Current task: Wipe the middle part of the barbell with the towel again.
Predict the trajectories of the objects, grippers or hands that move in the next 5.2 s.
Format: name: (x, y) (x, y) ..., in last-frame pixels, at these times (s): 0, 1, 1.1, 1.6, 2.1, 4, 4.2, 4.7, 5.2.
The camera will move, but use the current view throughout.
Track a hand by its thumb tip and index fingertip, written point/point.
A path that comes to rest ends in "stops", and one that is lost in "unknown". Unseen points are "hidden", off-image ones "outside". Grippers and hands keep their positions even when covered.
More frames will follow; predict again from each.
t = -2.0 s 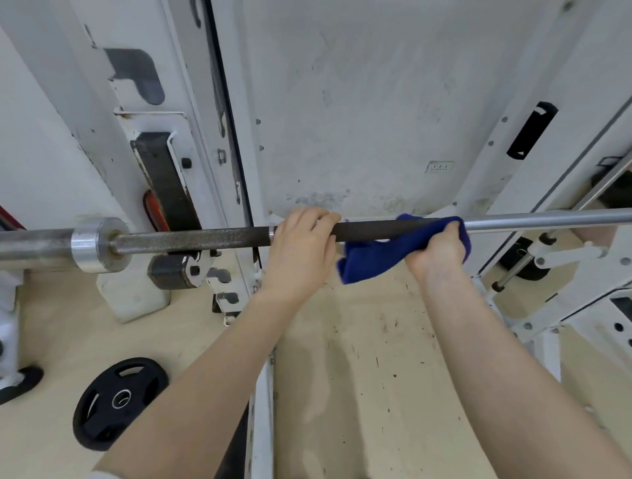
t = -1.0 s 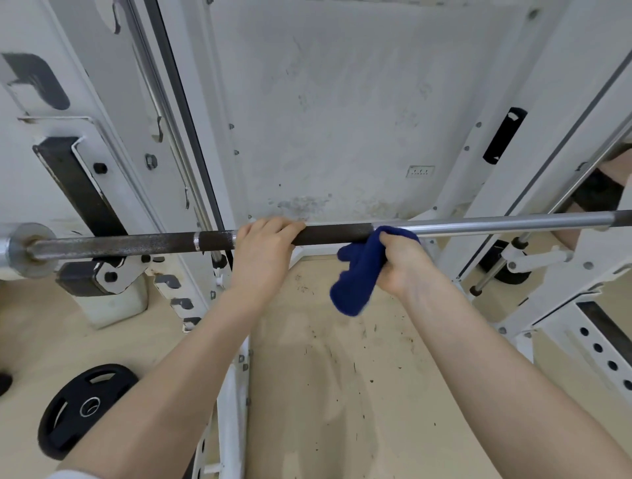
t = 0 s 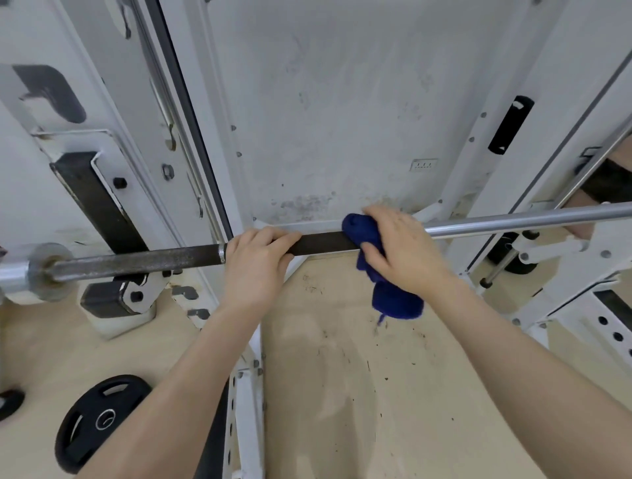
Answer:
blue towel: (379, 272) (294, 273) (314, 280) (275, 304) (315, 296) (273, 315) (306, 305) (548, 321) outside
left hand: (286, 255)/(294, 237) (242, 255)/(242, 237) (239, 261)/(239, 242) (234, 264)/(226, 211) (245, 242)/(259, 233) (275, 253)/(285, 243) (288, 258)/(293, 242) (536, 278)/(538, 263) outside
right hand: (361, 241)/(363, 220) (286, 217)/(290, 218) (310, 206)/(312, 211) (238, 231)/(249, 237) (281, 219)/(282, 221) (287, 261)/(280, 260) (326, 260)/(317, 268) (536, 282)/(535, 286) outside

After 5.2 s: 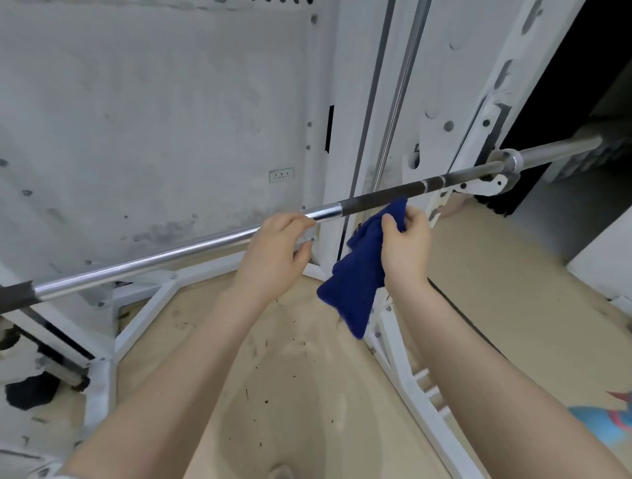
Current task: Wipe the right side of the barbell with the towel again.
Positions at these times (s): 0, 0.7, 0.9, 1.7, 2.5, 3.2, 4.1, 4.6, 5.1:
blue towel: (361, 269) (367, 238) (356, 239) (410, 213) (420, 213) (420, 195) (470, 214) (391, 208) (377, 210)
left hand: (304, 240)/(311, 220) (319, 214)/(322, 199) (318, 214)/(320, 204) (359, 203)/(353, 188) (367, 212)/(361, 201) (368, 207)/(361, 195) (468, 177)/(470, 179) (355, 183)/(363, 193) (332, 187)/(332, 187)
right hand: (387, 214)/(393, 204) (375, 178)/(374, 184) (330, 192)/(329, 205) (405, 175)/(403, 185) (427, 168)/(427, 181) (387, 173)/(387, 177) (457, 189)/(439, 196) (365, 180)/(361, 181) (341, 186)/(342, 188)

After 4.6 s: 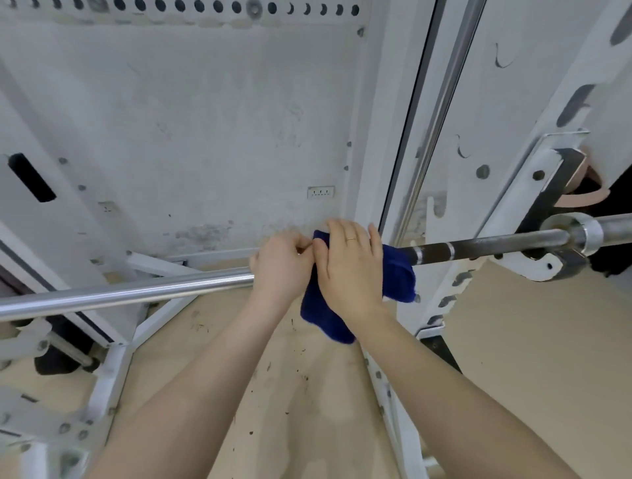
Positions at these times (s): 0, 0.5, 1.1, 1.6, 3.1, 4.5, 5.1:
blue towel: (355, 281) (336, 280) (336, 292) (399, 280) (455, 274) (365, 281) (314, 304)
left hand: (308, 241)/(316, 256) (272, 245)/(281, 241) (287, 269)/(284, 259) (319, 227)/(327, 214) (359, 269)/(356, 259) (277, 294)/(266, 279) (269, 284)/(265, 278)
right hand: (322, 239)/(328, 236) (289, 243)/(301, 242) (308, 243)/(318, 257) (401, 236)/(405, 248) (427, 232)/(430, 235) (332, 235)/(337, 245) (295, 238)/(304, 256)

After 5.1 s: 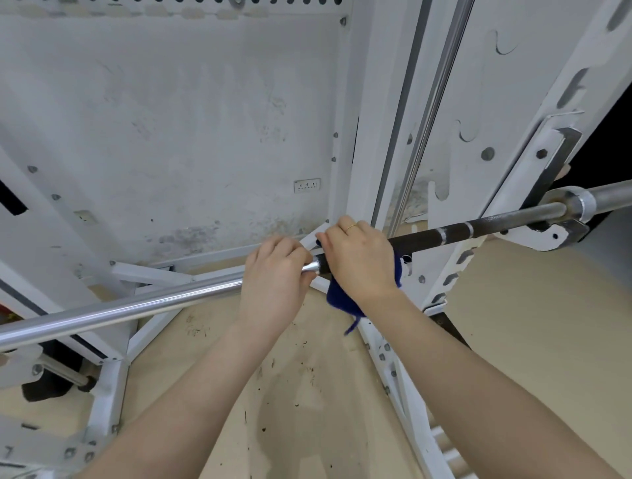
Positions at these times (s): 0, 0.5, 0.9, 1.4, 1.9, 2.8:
blue towel: (354, 291) (386, 287) (420, 279) (450, 268) (469, 258) (403, 282)
left hand: (306, 277)/(303, 271) (346, 249)/(353, 240) (389, 265)/(389, 241) (390, 246)/(390, 236) (390, 250)/(390, 237) (332, 244)/(332, 233)
right hand: (329, 229)/(336, 247) (369, 232)/(375, 239) (407, 226)/(412, 234) (441, 223)/(445, 227) (460, 221)/(461, 219) (376, 229)/(384, 236)

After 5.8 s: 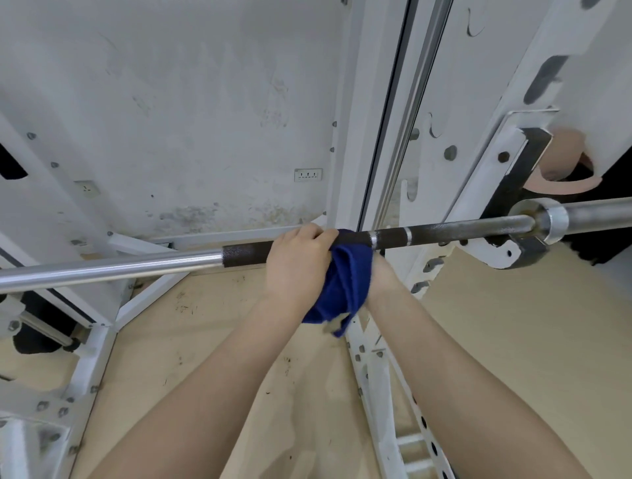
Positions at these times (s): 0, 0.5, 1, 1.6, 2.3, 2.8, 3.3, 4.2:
blue towel: hidden hidden (377, 275) (427, 245) (334, 266) (290, 271) (247, 280) (353, 260)
left hand: (326, 248)/(332, 229) (332, 244)/(332, 228) (331, 246)/(329, 231) (328, 251)/(328, 236) (316, 252)/(320, 250) (249, 240)/(272, 207) (195, 221)/(213, 193) (338, 238)/(335, 229)

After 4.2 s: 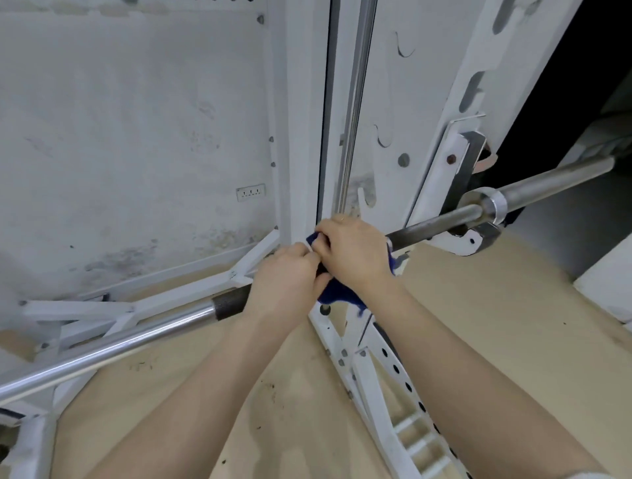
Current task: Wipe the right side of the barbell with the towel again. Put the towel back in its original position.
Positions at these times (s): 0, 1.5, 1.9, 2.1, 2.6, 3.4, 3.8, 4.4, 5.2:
blue towel: (344, 278) (279, 417) outside outside outside hidden hidden hidden outside
left hand: (329, 263)/(321, 253) (258, 358)/(274, 381) outside outside outside unknown
right hand: (320, 232)/(321, 234) (326, 373)/(316, 374) (345, 458)/outside outside outside unknown

